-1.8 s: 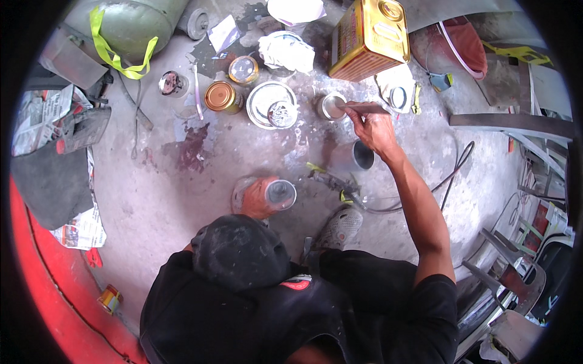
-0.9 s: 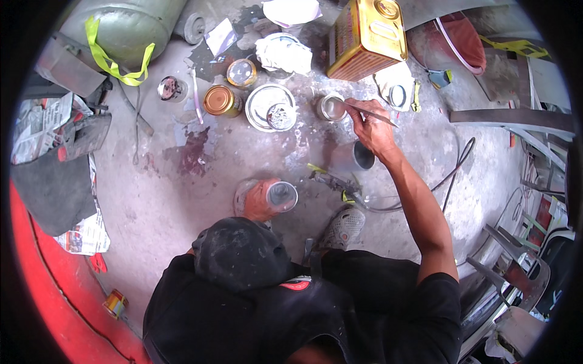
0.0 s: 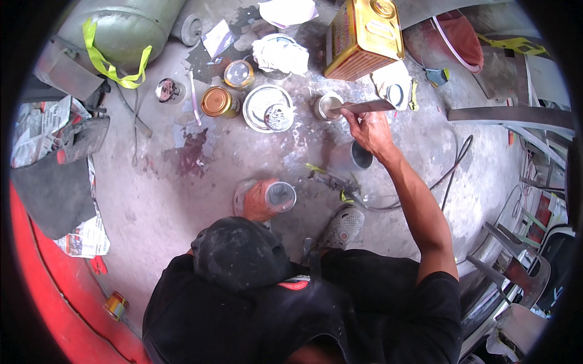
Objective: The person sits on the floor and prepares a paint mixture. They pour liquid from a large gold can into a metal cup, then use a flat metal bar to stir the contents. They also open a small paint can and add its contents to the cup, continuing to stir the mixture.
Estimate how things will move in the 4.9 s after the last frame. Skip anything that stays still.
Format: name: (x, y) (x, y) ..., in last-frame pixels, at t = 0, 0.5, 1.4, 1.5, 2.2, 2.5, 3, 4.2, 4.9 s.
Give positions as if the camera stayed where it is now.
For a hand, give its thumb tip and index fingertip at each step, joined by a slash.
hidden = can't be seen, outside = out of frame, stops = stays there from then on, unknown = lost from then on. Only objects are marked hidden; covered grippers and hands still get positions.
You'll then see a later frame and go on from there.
flat metal stirring bar: (363, 107) (361, 111) (364, 106) (368, 111) (378, 92) (379, 92) (377, 94) (497, 116) (493, 98)
clear plastic mixing cup: (280, 197) (280, 196) (279, 197) (280, 196) (284, 191) (286, 188) (291, 189) (361, 128) (354, 125)
small silver paint can: (329, 106) (329, 106) (329, 106) (329, 106) (329, 106) (329, 106) (329, 106) (420, 125) (403, 128)
right hand: (346, 110)/(346, 107) (346, 111)/(346, 107) (346, 110)/(347, 108) (346, 108)/(348, 106) (358, 96)/(360, 98) (358, 96)/(358, 102) (354, 138)/(355, 105) (409, 144)/(429, 96) (401, 146)/(401, 103)

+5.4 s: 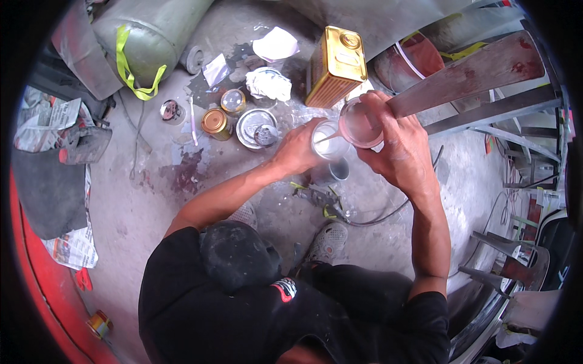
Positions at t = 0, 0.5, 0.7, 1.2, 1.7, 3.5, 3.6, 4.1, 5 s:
flat metal stirring bar: (451, 84) (451, 89) (454, 94) (443, 97) (394, 115) (345, 112) (353, 116) (320, 153) (302, 171)
clear plastic mixing cup: (328, 139) (327, 138) (325, 135) (319, 144) (274, 174) (278, 170) stops
small silver paint can: (363, 124) (380, 119) (385, 119) (376, 116) (339, 129) (296, 126) stops
paint-stained brown can lid: (265, 135) (265, 135) (265, 135) (265, 135) (265, 135) (245, 114) (251, 109) (298, 117) (296, 123)
left hand: (337, 157)/(328, 120) (336, 160)/(324, 122) (335, 158)/(320, 120) (327, 166)/(317, 130) (281, 187)/(272, 164) (259, 124)/(243, 109) (258, 119)/(243, 105) (300, 125)/(291, 111) (290, 138)/(290, 123)
right hand: (367, 145)/(366, 99) (367, 144)/(393, 87) (371, 143)/(400, 87) (366, 137)/(397, 85) (332, 143)/(351, 107) (352, 103)/(363, 100) (366, 106)/(379, 104) (313, 162)/(316, 152) (300, 184)/(294, 173)

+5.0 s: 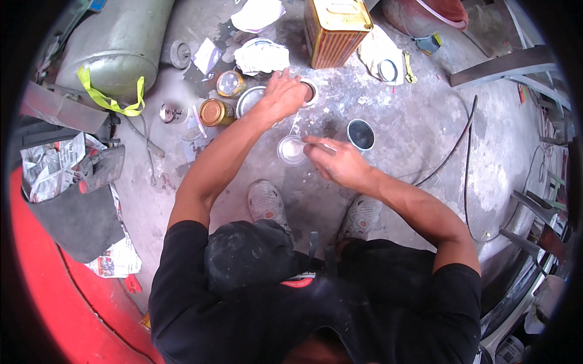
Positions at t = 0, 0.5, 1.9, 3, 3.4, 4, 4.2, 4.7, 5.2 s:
flat metal stirring bar: (319, 145) (320, 136) (316, 117) (313, 114) (338, 113) (345, 99) (346, 87) (333, 80) (337, 74)
clear plastic mixing cup: (292, 149) (292, 149) (289, 143) (295, 148) (297, 145) (303, 142) (307, 144) (302, 144) (306, 146)
small round gold can: (218, 113) (218, 113) (218, 113) (218, 113) (218, 113) (221, 112) (221, 109) (238, 126) (260, 119)
round gold can lid: (211, 112) (211, 112) (211, 112) (211, 111) (242, 106) (259, 108) stops
left hand: (302, 108)/(299, 92) (299, 106)/(302, 98) (264, 162)/(254, 146) (213, 122)/(215, 98) (251, 120)/(233, 102) (236, 123)/(209, 109) (240, 119)/(214, 102) (244, 146)/(231, 100) (251, 134)/(270, 99)
right hand: (318, 161)/(308, 152) (312, 156)/(308, 145) (297, 161)/(293, 126) (304, 166)/(295, 128) (306, 166)/(299, 121) (307, 164)/(307, 121) (310, 167)/(313, 125) (304, 167)/(306, 125) (304, 165)/(316, 129)

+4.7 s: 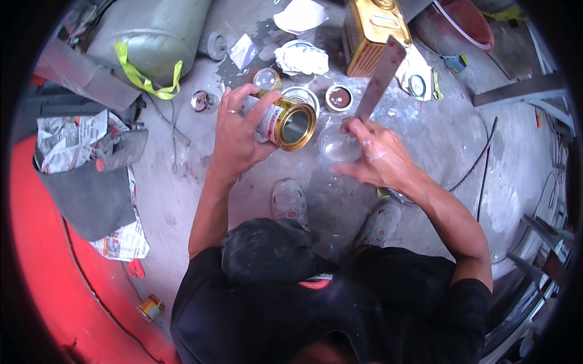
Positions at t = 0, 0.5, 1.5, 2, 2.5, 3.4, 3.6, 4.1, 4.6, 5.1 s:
flat metal stirring bar: (375, 89) (379, 84) (379, 84) (382, 84) (398, 94) (407, 95) (399, 96) (416, 115) (423, 109) (421, 107)
clear plastic mixing cup: (341, 146) (345, 148) (342, 146) (341, 145) (342, 139) (353, 137) (347, 139) (352, 139) (358, 133) (360, 130)
small round gold can: (281, 121) (309, 117) (311, 116) (310, 116) (256, 117) (255, 107) stops
round gold can lid: (299, 100) (299, 100) (299, 100) (299, 100) (299, 100) (299, 100) (299, 100) (299, 110) (298, 113) (242, 103)
left hand: (282, 142)/(277, 95) (293, 130)/(319, 98) (287, 122)/(328, 104) (292, 129)/(322, 99) (275, 137)/(258, 106) (275, 136)/(260, 112) (294, 127)/(296, 93) (299, 129)/(306, 97) (291, 134)/(304, 103) (262, 110)/(244, 91)
right hand: (339, 168)/(346, 129) (340, 167)/(355, 133) (338, 167)/(352, 130) (338, 168)/(352, 131) (339, 168)/(364, 141) (349, 162)/(363, 122) (346, 165)/(360, 132) (352, 167)/(364, 133) (355, 158)/(365, 113) (355, 157)/(369, 110)

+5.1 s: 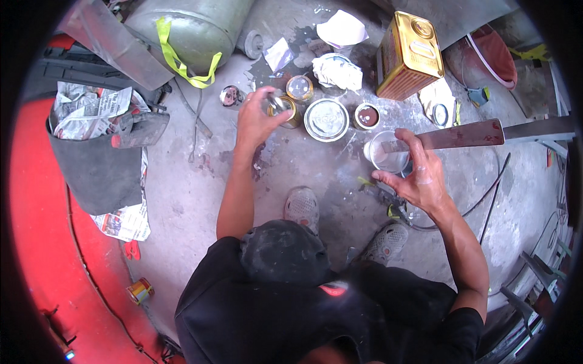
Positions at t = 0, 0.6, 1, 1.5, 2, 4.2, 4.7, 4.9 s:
flat metal stirring bar: (446, 137) (455, 137) (495, 153) (470, 170) (465, 179) (504, 186) (511, 196) (519, 196)
clear plastic mixing cup: (387, 151) (395, 148) (446, 150) (445, 171) (441, 171) (475, 170) (483, 177) (488, 183)
large rectangular gold can: (408, 56) (408, 56) (408, 56) (408, 56) (405, 54) (427, 55) (480, 70) (498, 94)
left hand: (293, 116)/(278, 93) (293, 121)/(280, 102) (330, 79)/(335, 69) (338, 75)/(340, 50) (400, 26)/(396, 20) (409, 74)/(375, 39) (455, 79)/(445, 20) (446, 101)/(443, 52)
right hand: (378, 176)/(398, 133) (386, 170)/(407, 128) (430, 168)/(459, 136) (436, 178)/(456, 162) (431, 176)/(453, 167) (462, 168)/(485, 164) (474, 179)/(495, 175) (477, 189)/(500, 177)

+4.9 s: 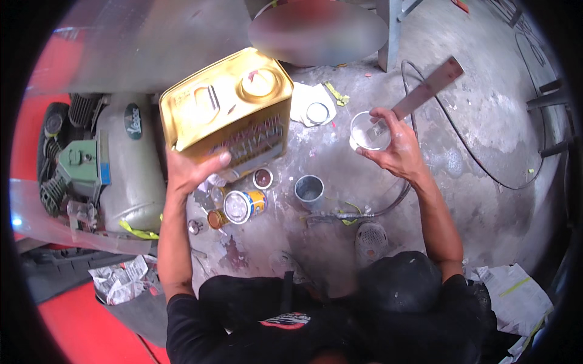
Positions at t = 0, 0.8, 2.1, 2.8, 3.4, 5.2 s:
flat metal stirring bar: (419, 96) (330, 154) (344, 191) (349, 188) (343, 190) (384, 120)
clear plastic mixing cup: (369, 132) (325, 198) (343, 226) (342, 226) (339, 228) (352, 152)
large rectangular gold can: (230, 114) (274, 236) (278, 250) (271, 255) (269, 253) (188, 180)
left hand: (229, 156)/(211, 123) (250, 270)/(231, 202) (282, 276)/(278, 200) (277, 275)/(271, 203) (276, 274)/(268, 202) (197, 204)/(175, 180)
right hand: (364, 149)/(375, 111) (336, 210)/(315, 181) (352, 238)/(329, 212) (351, 236)/(330, 213) (349, 236)/(326, 214) (349, 166)/(353, 129)

